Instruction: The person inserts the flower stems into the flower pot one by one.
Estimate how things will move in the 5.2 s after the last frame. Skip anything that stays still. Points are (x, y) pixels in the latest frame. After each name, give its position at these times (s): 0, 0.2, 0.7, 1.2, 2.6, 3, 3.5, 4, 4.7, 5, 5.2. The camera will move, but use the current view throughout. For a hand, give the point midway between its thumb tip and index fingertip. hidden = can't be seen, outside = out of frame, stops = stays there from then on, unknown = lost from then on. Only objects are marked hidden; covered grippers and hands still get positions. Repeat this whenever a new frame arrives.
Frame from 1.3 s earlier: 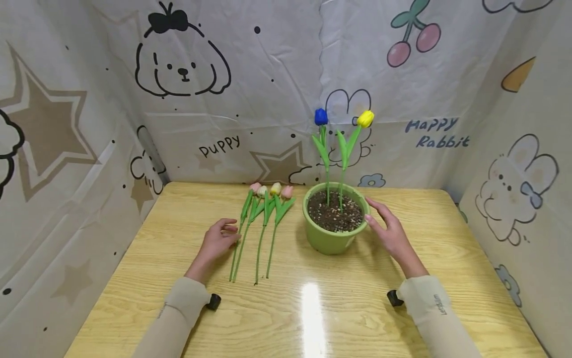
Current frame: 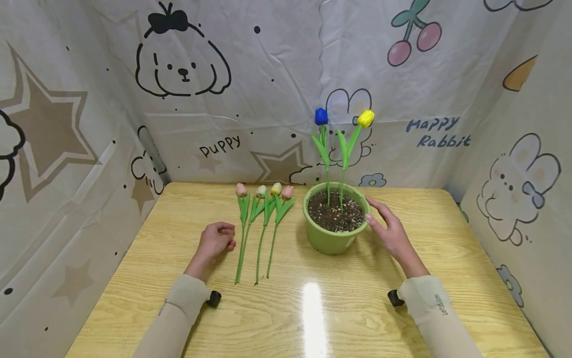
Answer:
light pink artificial tulip: (243, 226) (243, 226) (243, 226) (239, 228) (238, 216) (244, 207) (250, 195) (267, 177) (284, 159) (290, 152) (294, 149)
left hand: (236, 230) (237, 232) (242, 236) (240, 236) (239, 223) (245, 217) (253, 206) (270, 192) (289, 175) (295, 169) (299, 165)

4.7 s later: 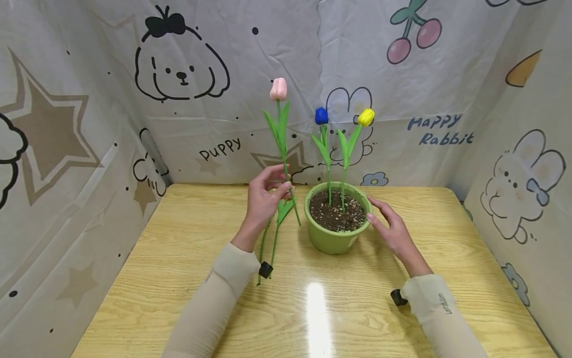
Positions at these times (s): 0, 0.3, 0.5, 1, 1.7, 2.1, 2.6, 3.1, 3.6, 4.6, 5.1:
light pink artificial tulip: (284, 159) (290, 152) (294, 149) (304, 149) (309, 151) (311, 153) (314, 157) (316, 159) (320, 160) stops
left hand: (290, 175) (295, 169) (299, 165) (307, 162) (312, 165) (313, 167) (314, 170) (316, 173) (318, 175) (316, 178) (318, 180)

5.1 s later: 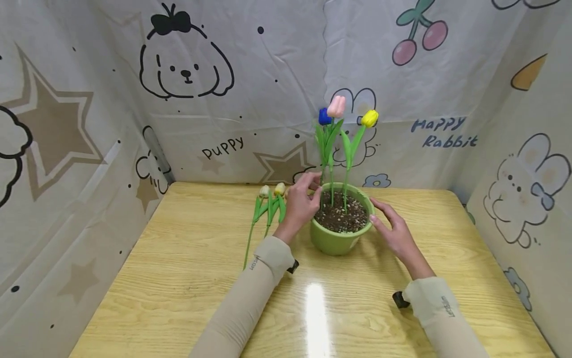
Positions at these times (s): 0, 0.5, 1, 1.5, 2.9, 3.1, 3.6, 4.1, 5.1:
light pink artificial tulip: (325, 162) (326, 163) (327, 163) (328, 164) (312, 164) stops
left hand: (321, 181) (321, 183) (321, 186) (321, 187) (313, 181) (306, 180) (273, 191) (252, 212) (249, 231)

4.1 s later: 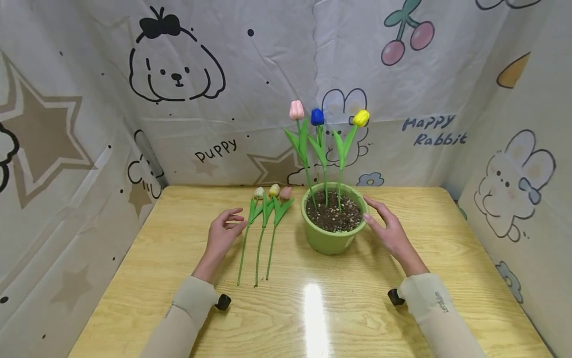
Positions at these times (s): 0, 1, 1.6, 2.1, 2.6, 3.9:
white artificial tulip: (247, 230) (247, 230) (246, 230) (247, 230) (245, 232) (247, 210)
left hand: (246, 214) (244, 233) (248, 236) (245, 235) (244, 237) (247, 224)

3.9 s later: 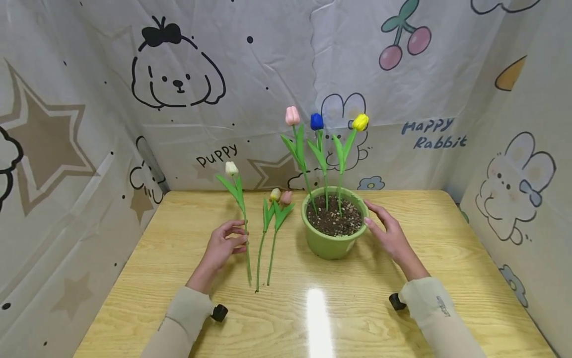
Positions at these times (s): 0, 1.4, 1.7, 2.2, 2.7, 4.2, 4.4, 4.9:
white artificial tulip: (244, 214) (268, 189) (281, 182) (301, 168) (313, 158) (328, 165) (328, 167) (329, 170)
left hand: (248, 229) (272, 207) (285, 201) (303, 188) (317, 178) (329, 179) (329, 181) (330, 185)

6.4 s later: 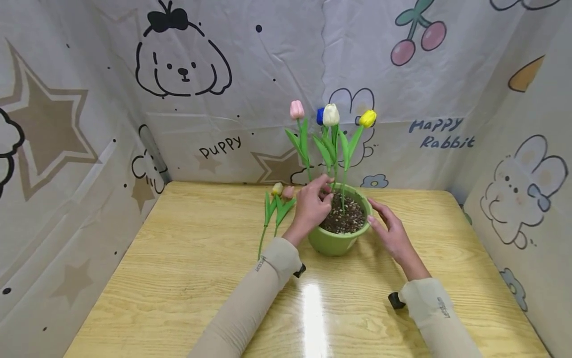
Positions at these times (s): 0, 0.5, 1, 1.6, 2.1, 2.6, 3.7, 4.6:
left hand: (333, 187) (332, 190) (332, 190) (333, 190) (331, 189) (324, 186) (264, 205) (259, 228)

